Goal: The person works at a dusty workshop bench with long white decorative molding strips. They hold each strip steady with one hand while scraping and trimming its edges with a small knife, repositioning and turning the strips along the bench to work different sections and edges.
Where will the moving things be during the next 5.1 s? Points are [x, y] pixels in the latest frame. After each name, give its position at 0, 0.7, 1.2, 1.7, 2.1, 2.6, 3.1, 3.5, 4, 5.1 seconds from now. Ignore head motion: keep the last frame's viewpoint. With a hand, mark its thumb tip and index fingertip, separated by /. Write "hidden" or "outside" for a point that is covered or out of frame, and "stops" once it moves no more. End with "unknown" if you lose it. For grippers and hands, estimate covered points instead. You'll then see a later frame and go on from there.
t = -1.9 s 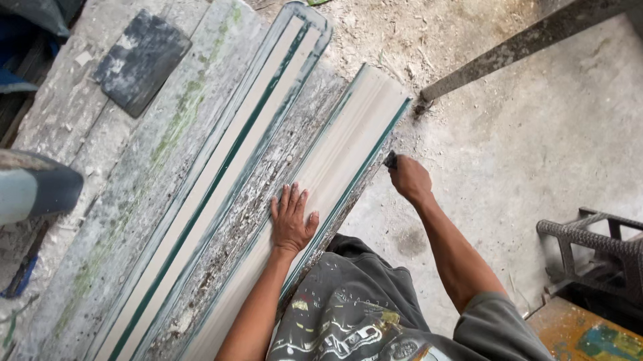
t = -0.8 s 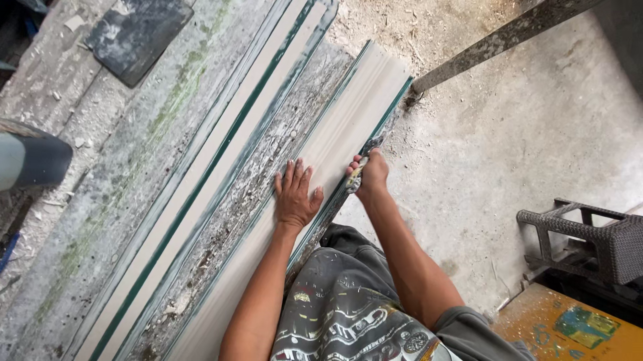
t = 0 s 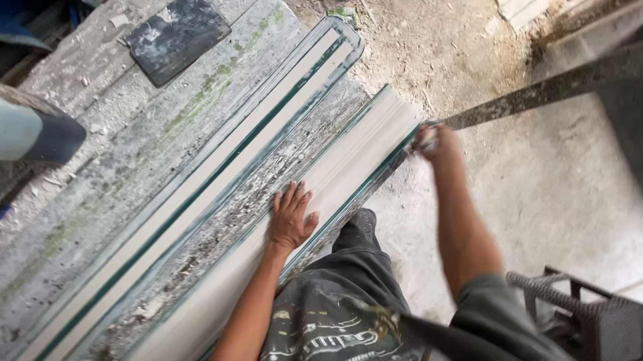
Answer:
small scraping knife: [426, 139] [407, 131] [322, 197] [372, 132] [409, 100] [380, 125] [294, 206] [200, 294] [301, 200] [168, 326]
left hand: [316, 212]/[309, 191] [335, 204]/[321, 196] [318, 221]/[304, 219] [314, 210]/[296, 214] [322, 199]/[302, 202] [321, 209]/[301, 213] [275, 248]/[254, 256] [233, 294]/[207, 312] [246, 265]/[221, 276] outside
right hand: [442, 116]/[430, 118] [419, 135]/[405, 130] [333, 196]/[326, 191] [379, 132]/[367, 131] [421, 97]/[409, 95] [381, 135]/[371, 129] [273, 234]/[273, 222] [188, 319]/[202, 305] [278, 226]/[277, 210] [150, 358]/[159, 332]

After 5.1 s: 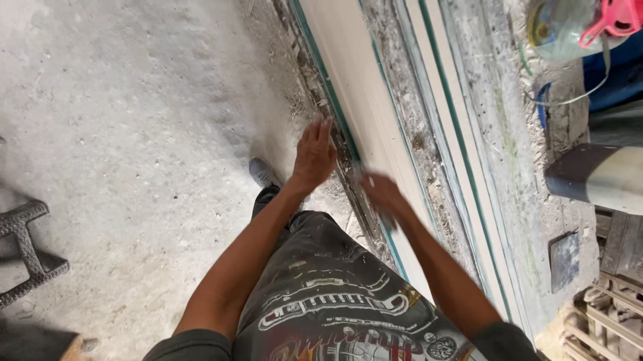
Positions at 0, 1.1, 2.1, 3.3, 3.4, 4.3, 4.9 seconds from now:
small scraping knife: [376, 203] outside outside outside outside outside outside
left hand: [329, 145]/[328, 117] outside outside outside outside outside outside
right hand: [356, 176]/[359, 173] outside outside outside outside outside outside

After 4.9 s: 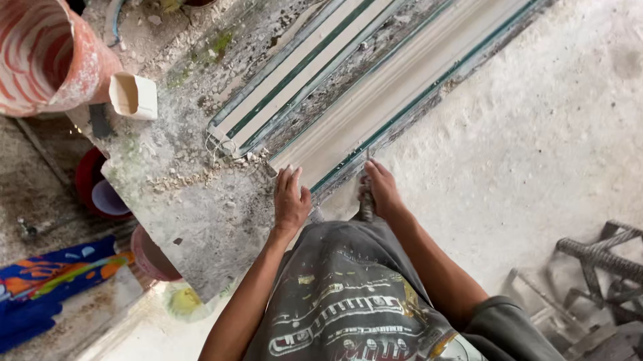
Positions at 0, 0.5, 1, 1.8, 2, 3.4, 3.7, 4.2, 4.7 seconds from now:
small scraping knife: [367, 191] [312, 191] [370, 148] [534, 4] outside outside outside outside outside
left hand: [303, 187]/[297, 168] [265, 201]/[259, 183] [300, 176]/[297, 157] [456, 47]/[448, 22] [479, 37]/[463, 10] outside outside outside outside
right hand: [369, 165]/[365, 163] [307, 183]/[314, 181] [377, 124]/[371, 131] outside outside outside outside outside outside

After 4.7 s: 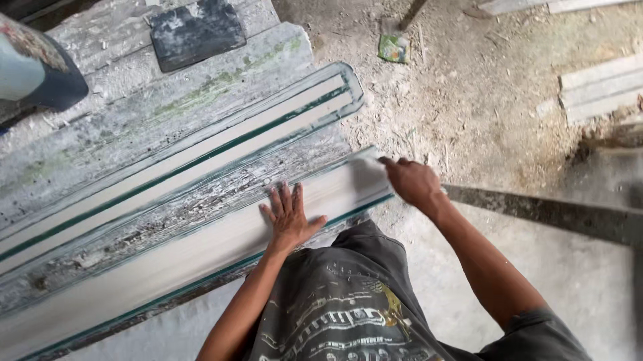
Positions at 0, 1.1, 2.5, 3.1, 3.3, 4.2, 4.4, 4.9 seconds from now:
small scraping knife: [387, 162] [437, 143] [306, 191] [318, 184] [332, 182] [427, 147] [403, 154] [373, 163]
left hand: [324, 220]/[296, 185] [332, 211]/[302, 178] [292, 257]/[272, 209] [290, 256]/[272, 211] [290, 252]/[271, 209] [290, 243]/[273, 205] stops
right hand: [393, 174]/[385, 160] [429, 150]/[430, 142] [342, 152]/[339, 158] [354, 154]/[341, 158] [357, 158]/[343, 159] [428, 134]/[423, 133] [409, 155]/[399, 146] [391, 170]/[376, 156]

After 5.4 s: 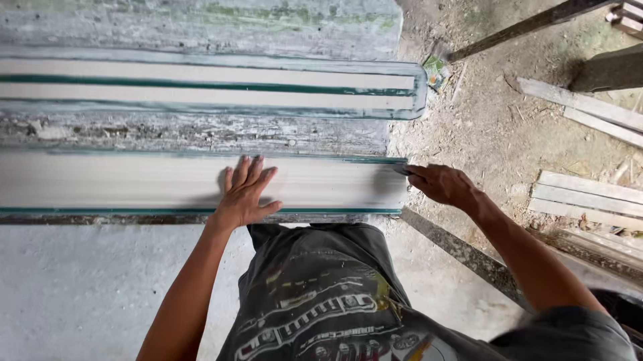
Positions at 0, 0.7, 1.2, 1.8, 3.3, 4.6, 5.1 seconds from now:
small scraping knife: [407, 171] [323, 165] [407, 156] [227, 139] [225, 135] [149, 114] outside
left hand: [279, 206]/[272, 170] [282, 179]/[255, 146] [224, 159]/[166, 162] [227, 157]/[166, 156] [112, 143]/[56, 163] [100, 166]/[111, 153] outside
right hand: [425, 181]/[420, 169] [297, 165]/[295, 153] [394, 161]/[395, 149] [198, 143]/[207, 132] [191, 139]/[204, 123] [108, 120]/[129, 111] outside

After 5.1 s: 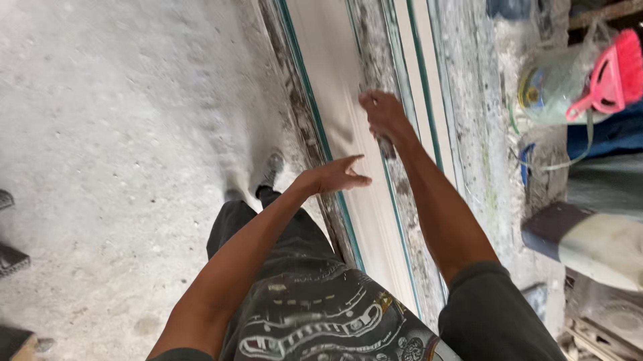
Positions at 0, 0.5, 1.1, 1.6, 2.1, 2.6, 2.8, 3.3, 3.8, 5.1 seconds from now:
small scraping knife: [379, 131] [399, 233] [356, 21] [378, 129] outside [345, 7] outside outside outside outside
left hand: [370, 180]/[360, 155] [339, 61]/[307, 6] [344, 85]/[311, 29] [319, 11]/outside [320, 24]/outside [322, 34]/outside [315, 23]/outside outside outside outside
right hand: [358, 92]/[357, 93] [386, 210]/[391, 204] outside [363, 104]/[370, 107] outside outside outside outside outside outside

